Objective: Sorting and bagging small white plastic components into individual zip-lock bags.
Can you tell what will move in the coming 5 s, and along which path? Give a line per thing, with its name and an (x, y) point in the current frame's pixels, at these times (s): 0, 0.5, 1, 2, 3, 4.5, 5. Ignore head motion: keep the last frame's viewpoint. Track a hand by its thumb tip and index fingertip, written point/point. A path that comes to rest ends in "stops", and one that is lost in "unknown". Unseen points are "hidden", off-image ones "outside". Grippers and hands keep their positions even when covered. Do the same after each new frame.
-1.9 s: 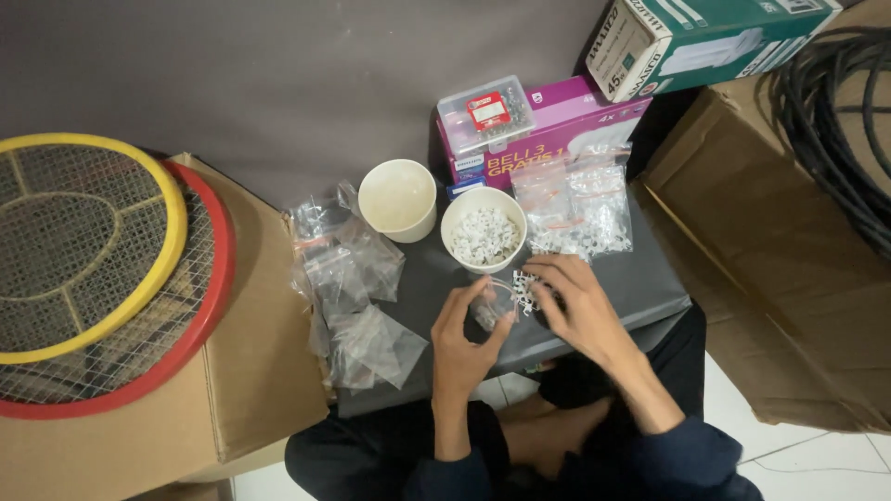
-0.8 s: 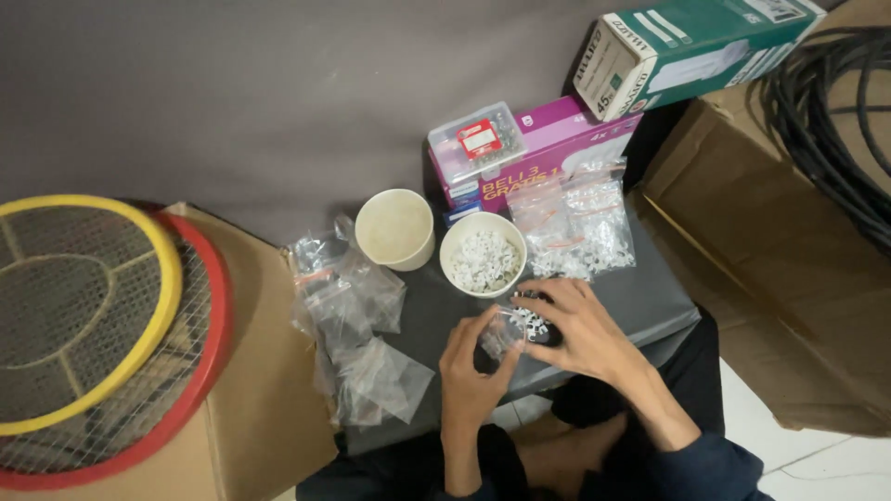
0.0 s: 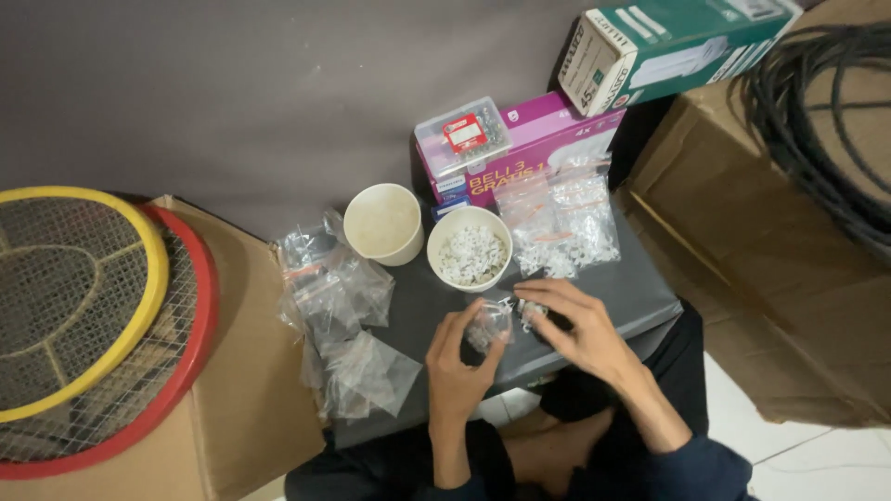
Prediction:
small clear zip-lock bag: (489, 323) (481, 327) (471, 327) (504, 322) (504, 324) (504, 313) (502, 315)
left hand: (501, 333)/(484, 301) (497, 334)/(477, 303) (486, 331)/(461, 302) (520, 335)/(507, 290) (521, 346)/(499, 294) (483, 331)/(470, 294) (473, 326)/(466, 300)
right hand: (529, 316)/(515, 295) (580, 319)/(540, 293) (491, 325)/(490, 320) (540, 291)/(534, 287) (543, 292)/(539, 293) (545, 291)/(545, 286) (534, 300)/(536, 286)

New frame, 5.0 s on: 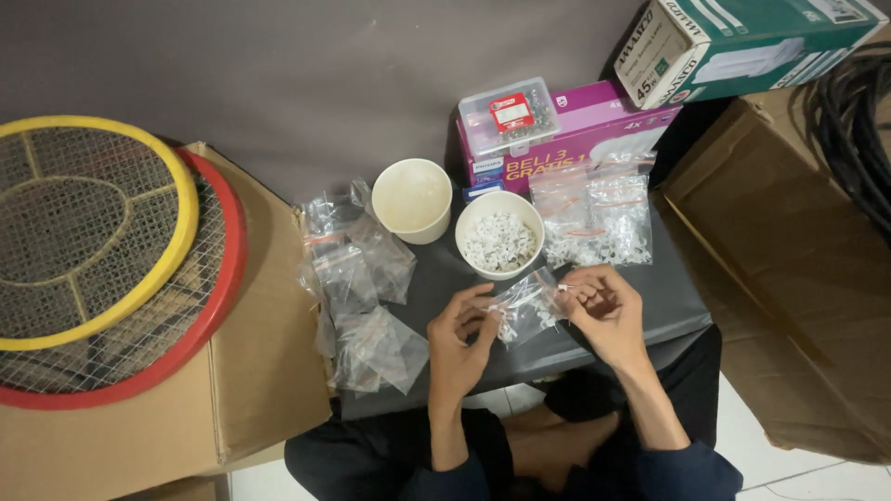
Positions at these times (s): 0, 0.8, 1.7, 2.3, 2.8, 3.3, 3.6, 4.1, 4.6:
left hand: (496, 313)/(491, 286) (494, 313)/(483, 288) (487, 304)/(489, 288) (471, 298)/(469, 287) (512, 319)/(508, 286) (538, 338)/(522, 283) stops
right hand: (561, 293)/(565, 279) (556, 293)/(561, 272) (547, 292)/(538, 294) (542, 300)/(535, 302) (542, 303)/(536, 308) (536, 317)/(532, 320) (562, 295)/(544, 288) (563, 296)/(545, 285) (533, 308)/(529, 291)

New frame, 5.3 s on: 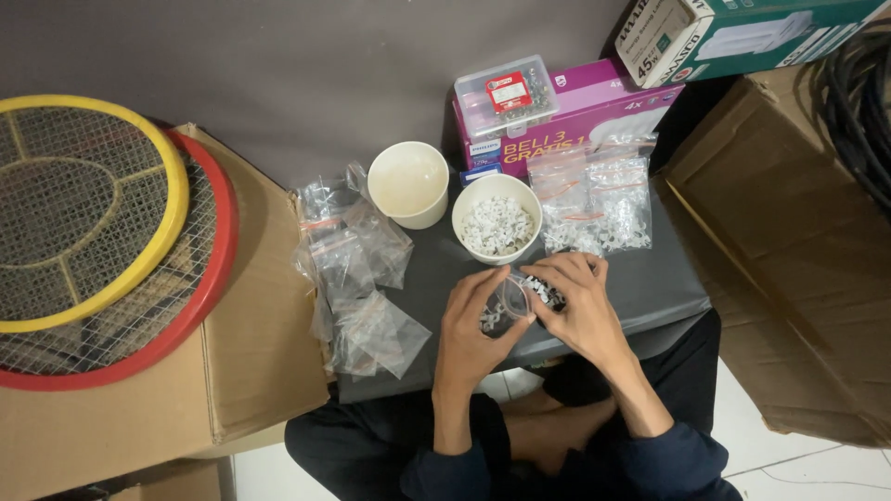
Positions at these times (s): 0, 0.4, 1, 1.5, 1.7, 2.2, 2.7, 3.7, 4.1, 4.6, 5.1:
right hand: (529, 292)/(520, 272) (533, 290)/(525, 272) (544, 275)/(540, 262) (546, 281)/(539, 278) (536, 291)/(537, 287) (576, 279)/(548, 260) (525, 300)/(522, 286) (530, 301)/(539, 302) (576, 271)/(549, 260) (537, 284)/(538, 274) (543, 276)/(542, 269)

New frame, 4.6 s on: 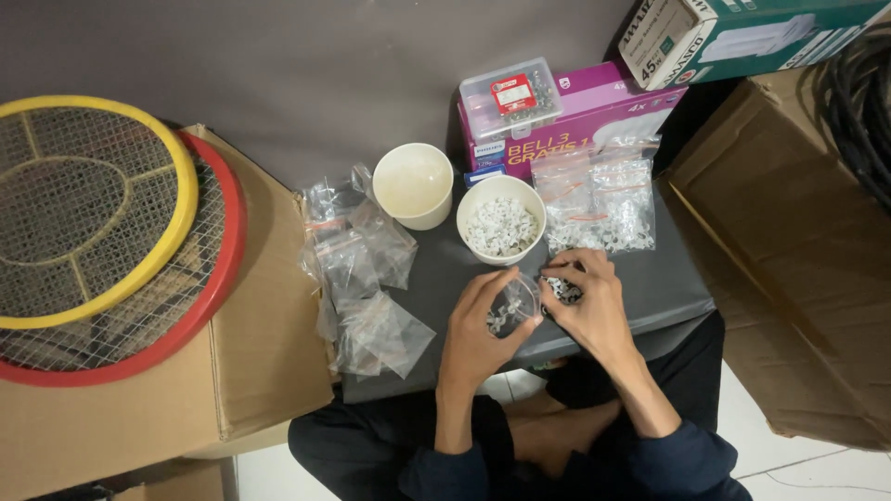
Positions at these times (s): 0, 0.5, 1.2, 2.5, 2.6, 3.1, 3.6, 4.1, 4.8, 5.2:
left hand: (542, 318)/(519, 267) (543, 319)/(521, 268) (542, 324)/(525, 273) (547, 335)/(517, 272) (542, 324)/(513, 269) (539, 323)/(512, 265) (539, 321)/(520, 269) (539, 320)/(520, 269) (541, 324)/(523, 274) (530, 314)/(492, 262)
right hand: (542, 284)/(542, 275) (548, 276)/(546, 270) (540, 296)/(536, 298) (571, 269)/(554, 266) (570, 270)/(553, 267) (556, 276)/(552, 270) (554, 277)/(551, 270) (552, 283)/(549, 273) (575, 268)/(550, 274) (579, 277)/(554, 262)

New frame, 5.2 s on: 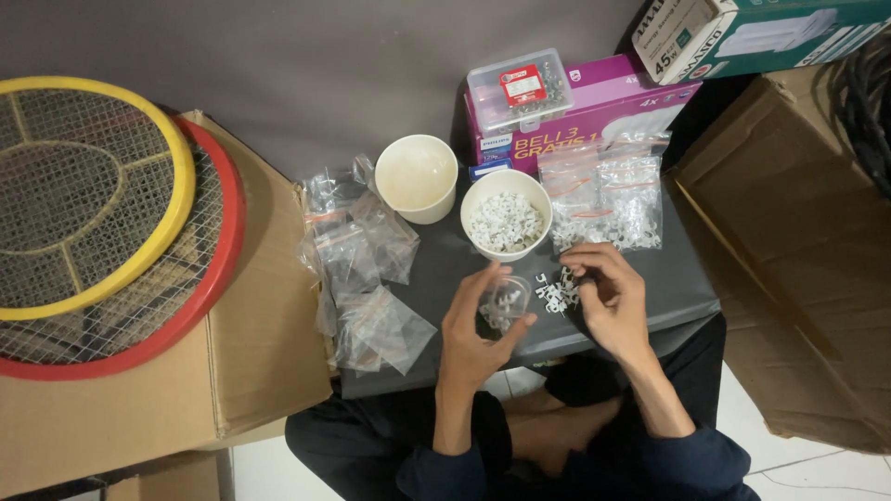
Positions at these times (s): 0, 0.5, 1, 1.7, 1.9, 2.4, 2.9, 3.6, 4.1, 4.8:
small clear zip-lock bag: (504, 302) (510, 303) (517, 305) (514, 307) (525, 292) (527, 291) (513, 291) (516, 295) (516, 302) (510, 296)
left hand: (535, 314)/(498, 260) (543, 317)/(513, 259) (544, 321)/(522, 263) (546, 323)/(524, 263) (541, 314)/(515, 260) (514, 314)/(513, 259) (531, 319)/(512, 262) (522, 308)/(509, 259) (529, 311)/(522, 260) (521, 308)/(518, 259)
right hand: (585, 277)/(559, 261) (534, 288)/(537, 279) (550, 284)/(550, 281) (537, 308)/(529, 312) (562, 284)/(552, 287) (562, 291)/(558, 292) (544, 297)/(535, 302) (611, 271)/(578, 259) (563, 298)/(542, 292) (598, 281)/(562, 247)

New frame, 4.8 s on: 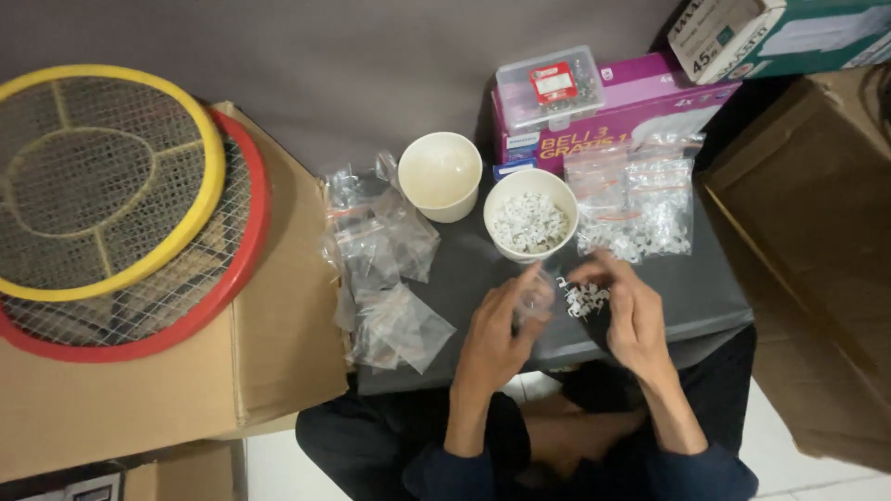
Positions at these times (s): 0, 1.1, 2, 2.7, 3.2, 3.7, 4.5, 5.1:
small clear zip-lock bag: (532, 298) (508, 312) (550, 318) (555, 311) (559, 320) (554, 313) (555, 313) (558, 306)
left hand: (542, 311)/(541, 260) (536, 326)/(512, 304) (589, 340)/(568, 291) (586, 363)/(552, 257) (583, 365)/(569, 279) (576, 330)/(568, 292) (578, 331)/(567, 283) (577, 331)/(566, 270)
right hand: (625, 285)/(587, 249) (620, 275)/(605, 264) (584, 313)/(572, 308) (588, 289)/(576, 277) (591, 290)/(577, 283) (588, 293)/(576, 286) (584, 297)/(576, 290) (594, 288)/(589, 283)

